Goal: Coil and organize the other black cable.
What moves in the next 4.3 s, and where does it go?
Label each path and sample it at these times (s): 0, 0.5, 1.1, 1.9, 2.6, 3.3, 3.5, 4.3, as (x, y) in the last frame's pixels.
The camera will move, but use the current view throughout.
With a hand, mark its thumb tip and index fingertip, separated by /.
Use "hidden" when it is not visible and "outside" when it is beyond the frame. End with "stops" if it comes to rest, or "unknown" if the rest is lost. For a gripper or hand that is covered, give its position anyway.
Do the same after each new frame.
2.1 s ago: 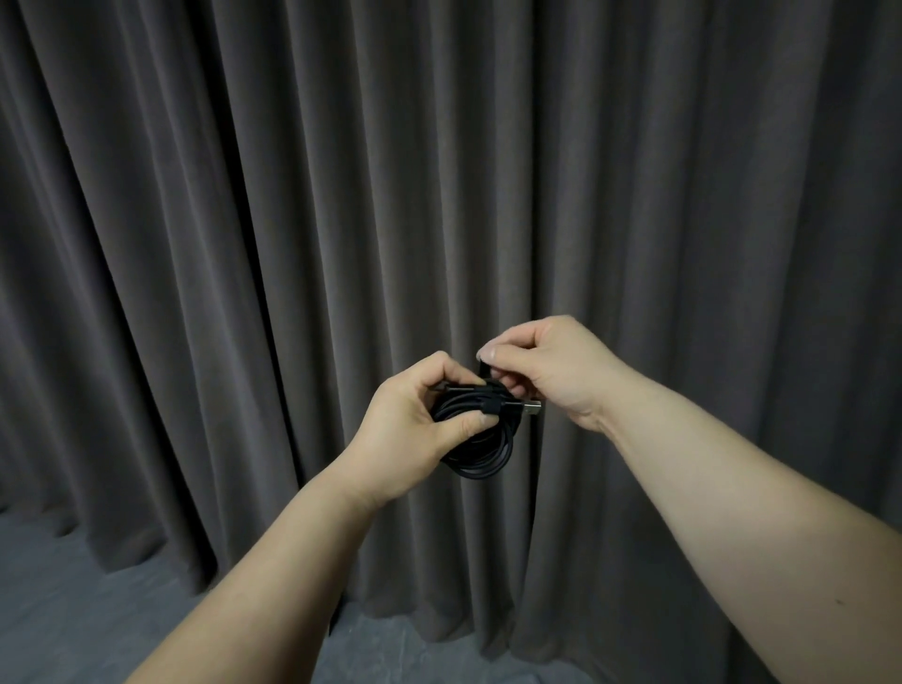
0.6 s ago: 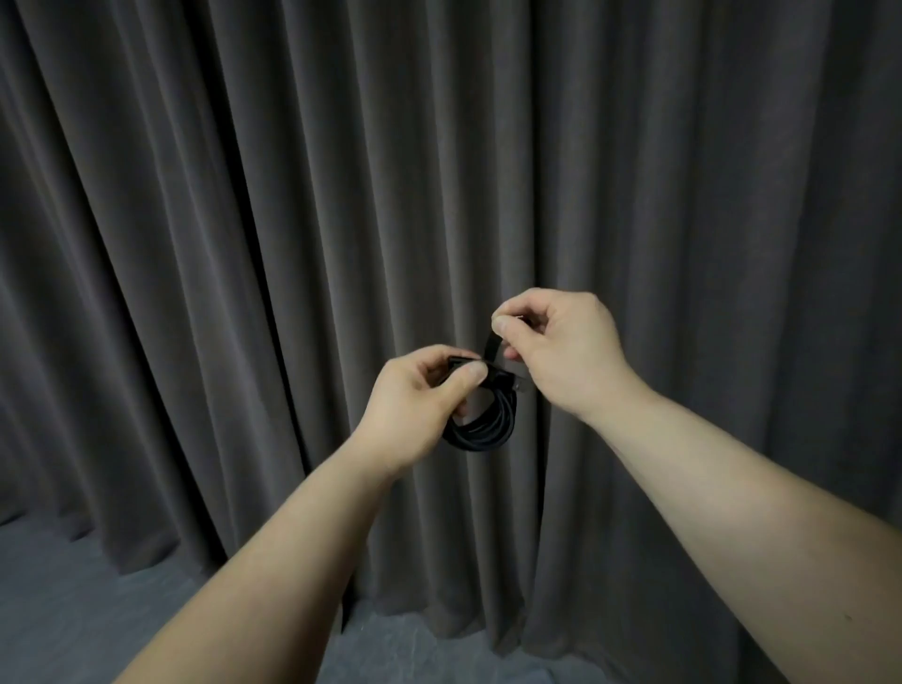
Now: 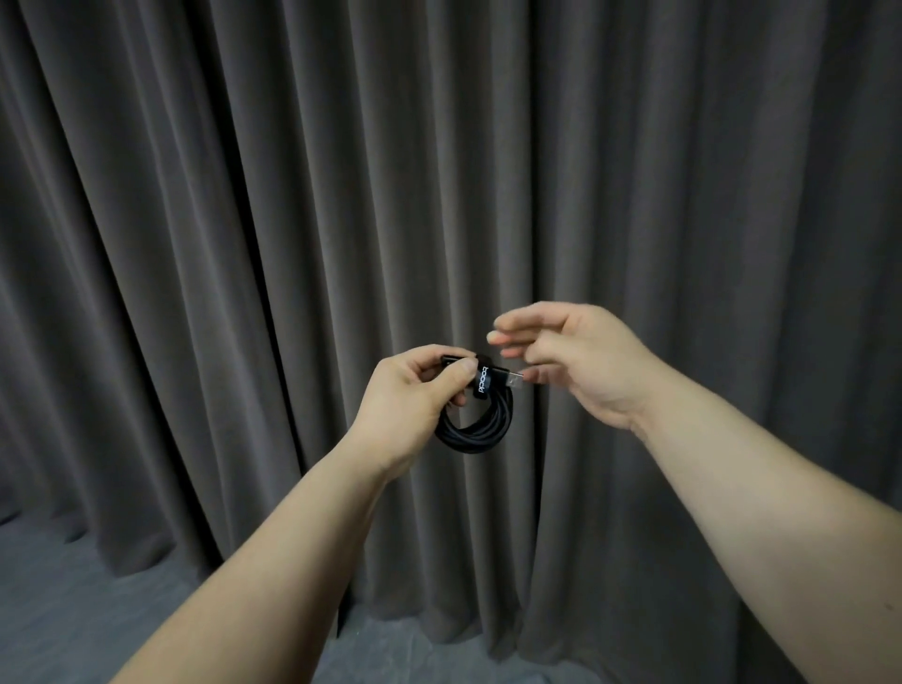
left hand: (469, 364)/(481, 361) (475, 374)/(488, 373) (462, 368)/(476, 376) (459, 357)/(472, 374) (452, 349)/(470, 365) (451, 348)/(469, 365) (457, 362)/(474, 374) (452, 341)/(462, 363)
right hand: (520, 356)/(494, 331) (486, 341)/(485, 342) (474, 373)/(468, 373) (469, 369)/(467, 366) (476, 369)/(458, 357) (462, 373)/(460, 362) (472, 338)/(474, 344) (475, 367)/(454, 366)

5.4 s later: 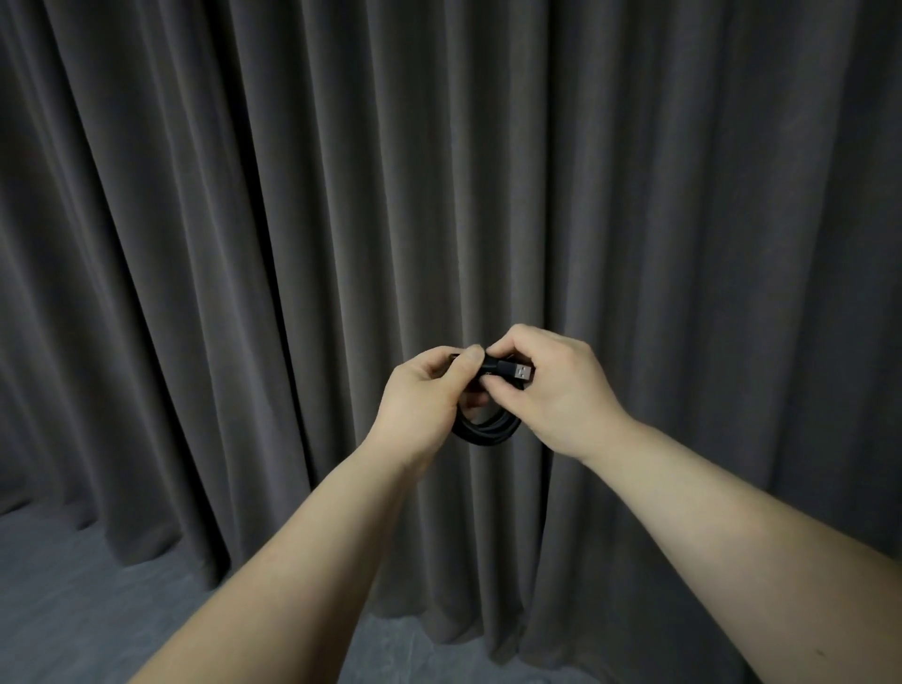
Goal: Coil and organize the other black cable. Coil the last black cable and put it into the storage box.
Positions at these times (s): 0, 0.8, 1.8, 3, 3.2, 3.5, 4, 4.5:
black USB cable with strap: (485, 402) (468, 413) (539, 502) outside outside outside stops
left hand: (476, 349)/(489, 364) (453, 373)/(460, 372) (533, 505)/(535, 508) outside outside outside outside outside
right hand: (486, 377)/(489, 361) (482, 396)/(472, 380) (556, 506)/(559, 482) outside outside outside outside outside

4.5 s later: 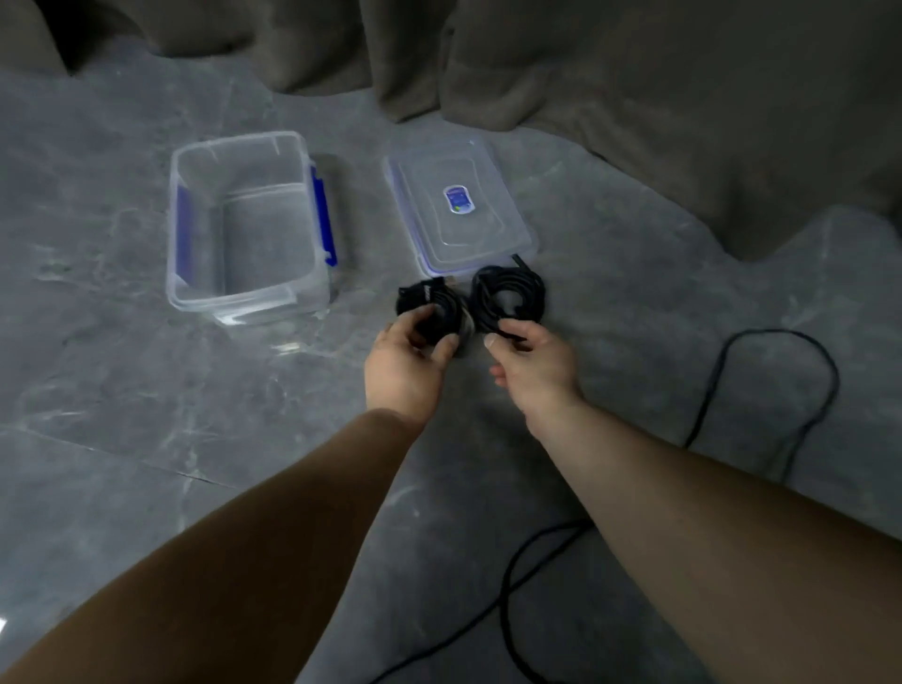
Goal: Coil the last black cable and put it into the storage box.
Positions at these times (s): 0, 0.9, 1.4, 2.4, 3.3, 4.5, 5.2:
long black cable with silver plugs: (695, 430) (660, 512) (630, 408) (450, 90) (450, 190) (459, 140) (342, 49)
left hand: (454, 335)/(433, 309) (592, 485)/(600, 489) (558, 407)/(554, 428) (392, 165)/(422, 164) (387, 148)/(428, 125) (427, 43)/(452, 102) outside
right hand: (488, 336)/(496, 323) (638, 535)/(637, 528) (660, 367)/(675, 378) (477, 95)/(488, 88) (521, 241)/(478, 221) (517, 51)/(537, 66) (490, 261)/(410, 192)

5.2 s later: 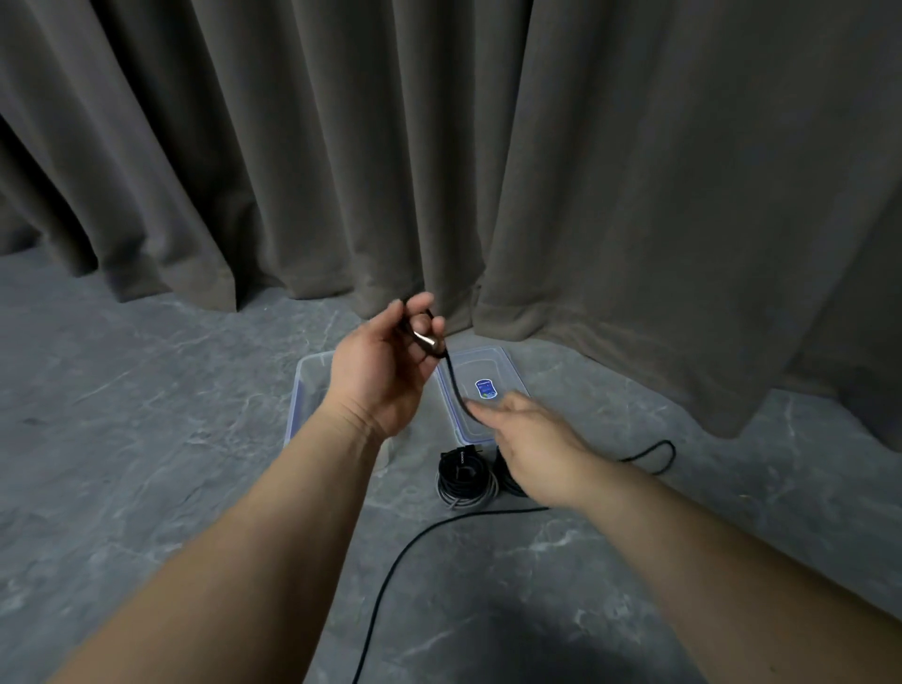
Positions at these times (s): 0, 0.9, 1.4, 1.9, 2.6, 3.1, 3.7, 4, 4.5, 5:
long black cable with silver plugs: (433, 346) (444, 373) (468, 385) (437, 349) (436, 378) (482, 374) (391, 320) (416, 333) (433, 346) (429, 362)
left hand: (405, 301)/(432, 298) (442, 344)/(464, 341) (462, 364)/(491, 383) (419, 317)/(434, 327) (439, 354)/(459, 362) (487, 362)/(508, 357) (377, 297)/(388, 284) (402, 310)/(423, 302) (415, 319)/(420, 329) (435, 338)/(452, 354)
right hand: (501, 433)/(457, 396) (467, 382)/(444, 381) (483, 360)/(496, 354) (497, 381)/(471, 353) (478, 376)/(468, 381) (497, 334)/(506, 327) (467, 419)/(443, 416) (490, 410)/(451, 396) (532, 406)/(508, 388) (457, 382)/(453, 386)

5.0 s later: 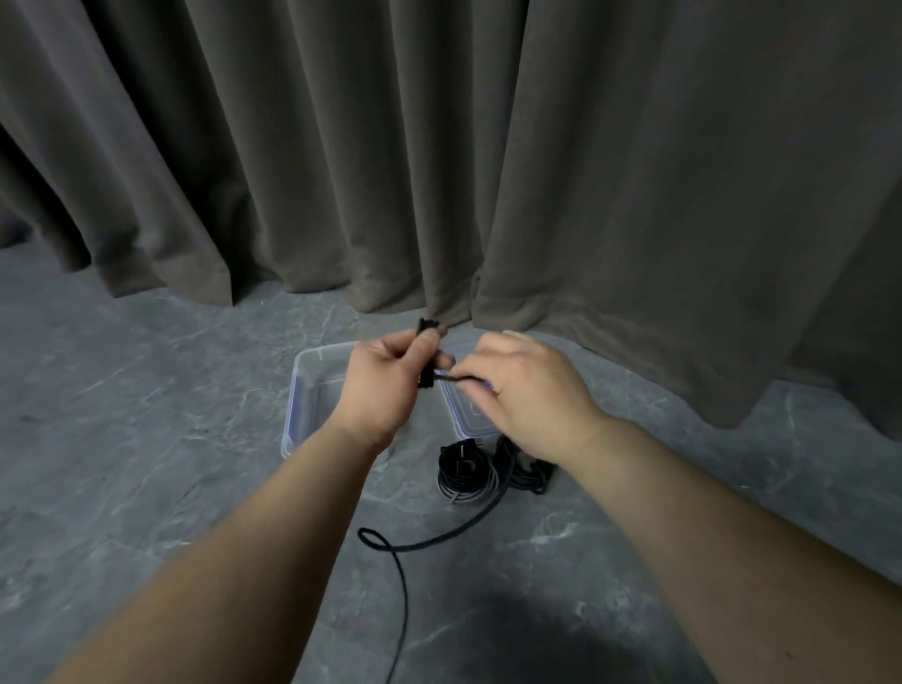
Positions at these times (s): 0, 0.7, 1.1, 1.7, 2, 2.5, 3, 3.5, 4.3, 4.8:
long black cable with silver plugs: (428, 355) (467, 365) (445, 328) (452, 355) (471, 381) (486, 380) (440, 329) (449, 371) (484, 390) (455, 334)
left hand: (434, 331)/(452, 348) (459, 332)/(483, 354) (434, 308)/(458, 292) (455, 344)/(478, 347) (470, 373)/(492, 386) (485, 362)/(508, 377) (425, 303)/(443, 296) (456, 356)/(474, 356) (480, 364)/(506, 381) (439, 311)/(463, 307)
right hand: (456, 376)/(452, 380) (517, 334)/(511, 333) (495, 375)/(473, 346) (466, 375)/(462, 388) (484, 380)/(483, 393) (514, 338)/(527, 341) (488, 380)/(465, 345) (477, 388)/(449, 398) (496, 346)/(502, 345) (496, 362)/(479, 334)

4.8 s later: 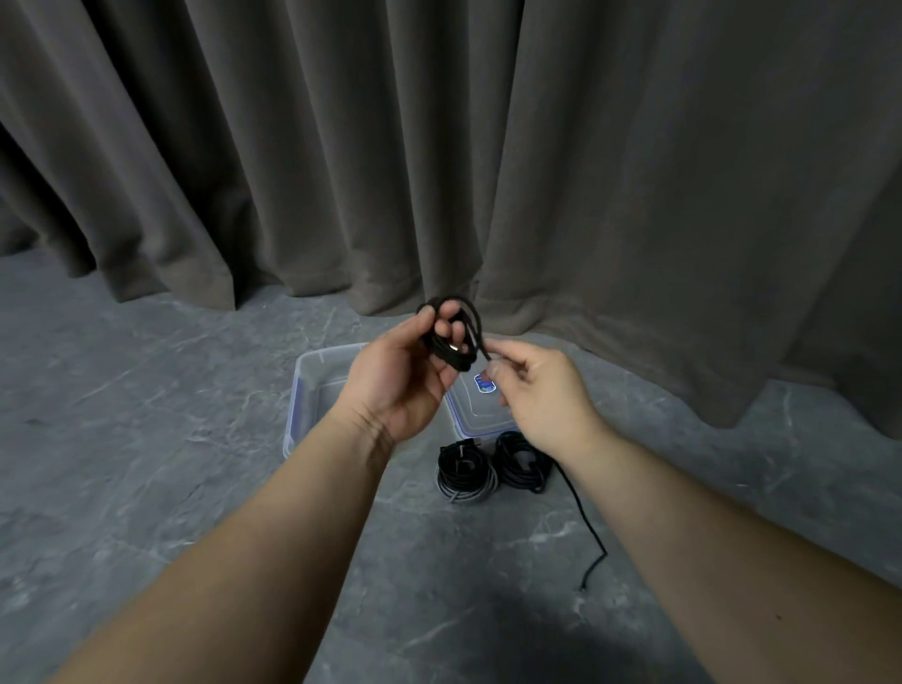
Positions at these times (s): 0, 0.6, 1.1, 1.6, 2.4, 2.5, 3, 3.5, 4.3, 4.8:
long black cable with silver plugs: (451, 334) (437, 359) (481, 387) (469, 374) (498, 355) (495, 355) (451, 336) (437, 339) (477, 351) (473, 356)
left hand: (436, 311)/(459, 307) (444, 344)/(458, 360) (472, 358)/(494, 374) (457, 344)/(466, 360) (490, 335)/(510, 337) (490, 332)/(506, 343) (455, 312)/(459, 326) (444, 327)/(454, 336) (477, 319)/(477, 348) (462, 316)/(476, 345)
right hand: (492, 361)/(475, 334) (471, 396)/(451, 401) (492, 339)/(484, 333) (491, 332)/(474, 314) (508, 318)/(493, 327) (506, 317)/(499, 327) (493, 377)/(459, 330) (460, 390)/(460, 403) (496, 311)/(493, 306) (485, 325)/(471, 294)

